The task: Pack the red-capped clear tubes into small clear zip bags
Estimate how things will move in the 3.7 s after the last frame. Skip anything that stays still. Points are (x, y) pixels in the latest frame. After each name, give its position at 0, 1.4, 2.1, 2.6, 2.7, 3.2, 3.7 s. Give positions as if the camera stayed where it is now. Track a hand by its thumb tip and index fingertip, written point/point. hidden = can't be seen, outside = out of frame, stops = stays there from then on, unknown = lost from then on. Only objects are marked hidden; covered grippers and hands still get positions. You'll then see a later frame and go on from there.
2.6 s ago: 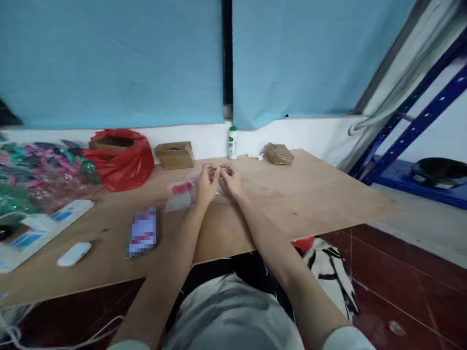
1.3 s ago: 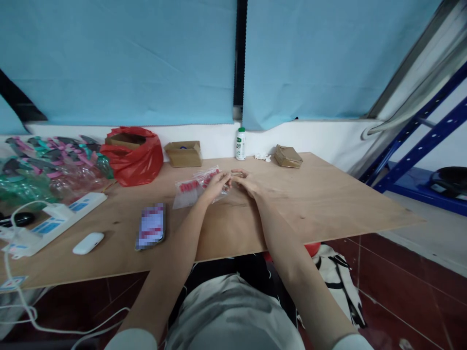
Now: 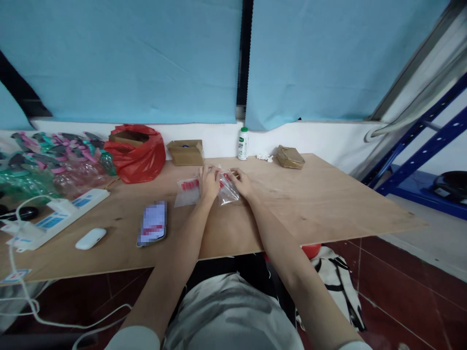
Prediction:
small clear zip bag: (227, 191) (223, 182) stops
bunch of red-capped clear tubes: (227, 189) (223, 179) stops

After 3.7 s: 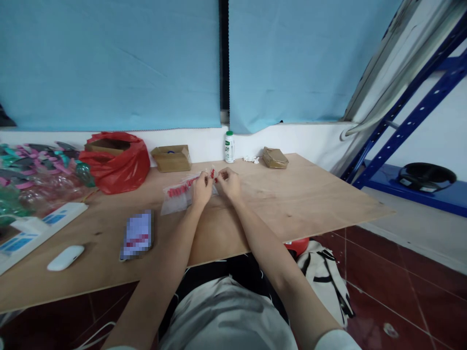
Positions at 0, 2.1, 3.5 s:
bunch of red-capped clear tubes: (214, 184) (212, 180) (222, 179)

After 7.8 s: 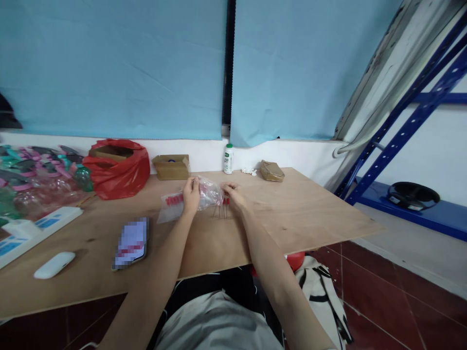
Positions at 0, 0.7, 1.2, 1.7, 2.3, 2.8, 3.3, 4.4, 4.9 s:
small clear zip bag: (209, 193) (205, 189) (209, 191) (213, 199) (213, 203) (213, 205) (216, 204) (210, 207) (205, 207)
left hand: (199, 178)/(200, 181) (189, 179)/(190, 180) (192, 182)/(188, 179) (209, 178)/(208, 181) (214, 184)/(214, 185) (213, 185)/(213, 187) (183, 178)/(181, 180) (212, 189)/(210, 190) (205, 184)/(204, 191)
right hand: (221, 184)/(222, 186) (216, 188)/(218, 190) (224, 180)/(224, 183) (220, 182)/(221, 185) (215, 185)/(217, 188) (214, 186)/(216, 190) (223, 188)/(226, 193) (213, 191)/(216, 192) (211, 190)/(218, 194)

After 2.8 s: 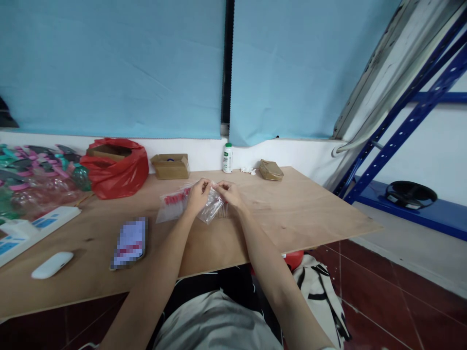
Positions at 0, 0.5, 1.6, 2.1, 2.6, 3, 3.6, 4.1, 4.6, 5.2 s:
small clear zip bag: (212, 204) (214, 203) (208, 206) (204, 206) (196, 213) (195, 229) stops
small clear zip bag: hidden (197, 193) (197, 193) (197, 193) (197, 193) (197, 193) (205, 193) (209, 196) stops
bunch of red-capped clear tubes: hidden (197, 192) (197, 192) (197, 192) (197, 192) (197, 192) (205, 193) (209, 196) stops
left hand: (212, 184)/(212, 186) (182, 177)/(180, 179) (211, 188)/(209, 189) (204, 184)/(203, 190) unknown
right hand: (213, 186)/(215, 189) (222, 187)/(225, 192) (212, 190)/(215, 191) (210, 190)/(217, 193) (202, 201)/(205, 201) (196, 218)/(200, 213) (210, 188)/(207, 187) (212, 188)/(209, 191) (206, 190)/(209, 189) (208, 191)/(210, 190)

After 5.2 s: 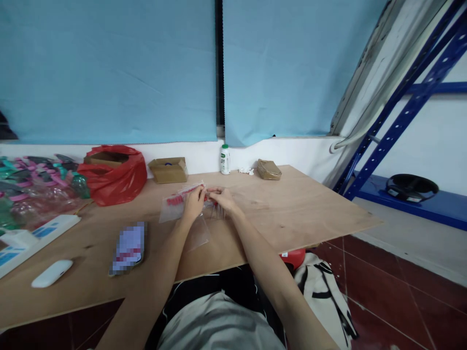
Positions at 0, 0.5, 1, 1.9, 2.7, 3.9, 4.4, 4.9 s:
right hand: (205, 193)/(208, 192) (207, 193)/(207, 194) (207, 193)/(210, 192) (215, 186)/(218, 187) (219, 186)/(221, 182) (214, 192)/(208, 191) (208, 194)/(210, 186) (208, 195)/(209, 188)

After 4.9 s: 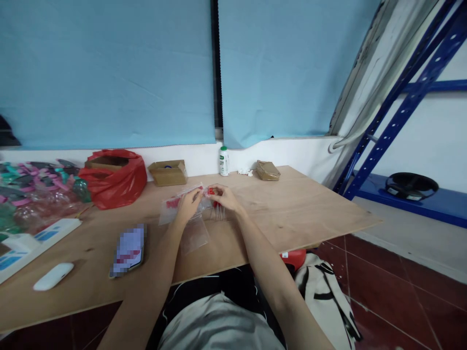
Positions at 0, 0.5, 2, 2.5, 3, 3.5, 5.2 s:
small clear zip bag: (203, 201) (196, 199) (204, 191) (205, 190) (205, 191) (208, 194) (204, 196)
bunch of red-capped clear tubes: (207, 194) (221, 187) (225, 206) stops
left hand: (203, 192)/(205, 195) (184, 189)/(185, 192) (205, 193)/(199, 185) (210, 194)/(202, 184) (200, 187)/(196, 183) (203, 190)/(197, 181) (179, 181)/(187, 188)
right hand: (207, 197)/(208, 190) (227, 182)/(229, 182) (226, 192)/(223, 193) (217, 186)/(215, 186) (219, 186)/(221, 183) (219, 185)/(217, 188) (221, 181)/(221, 185)

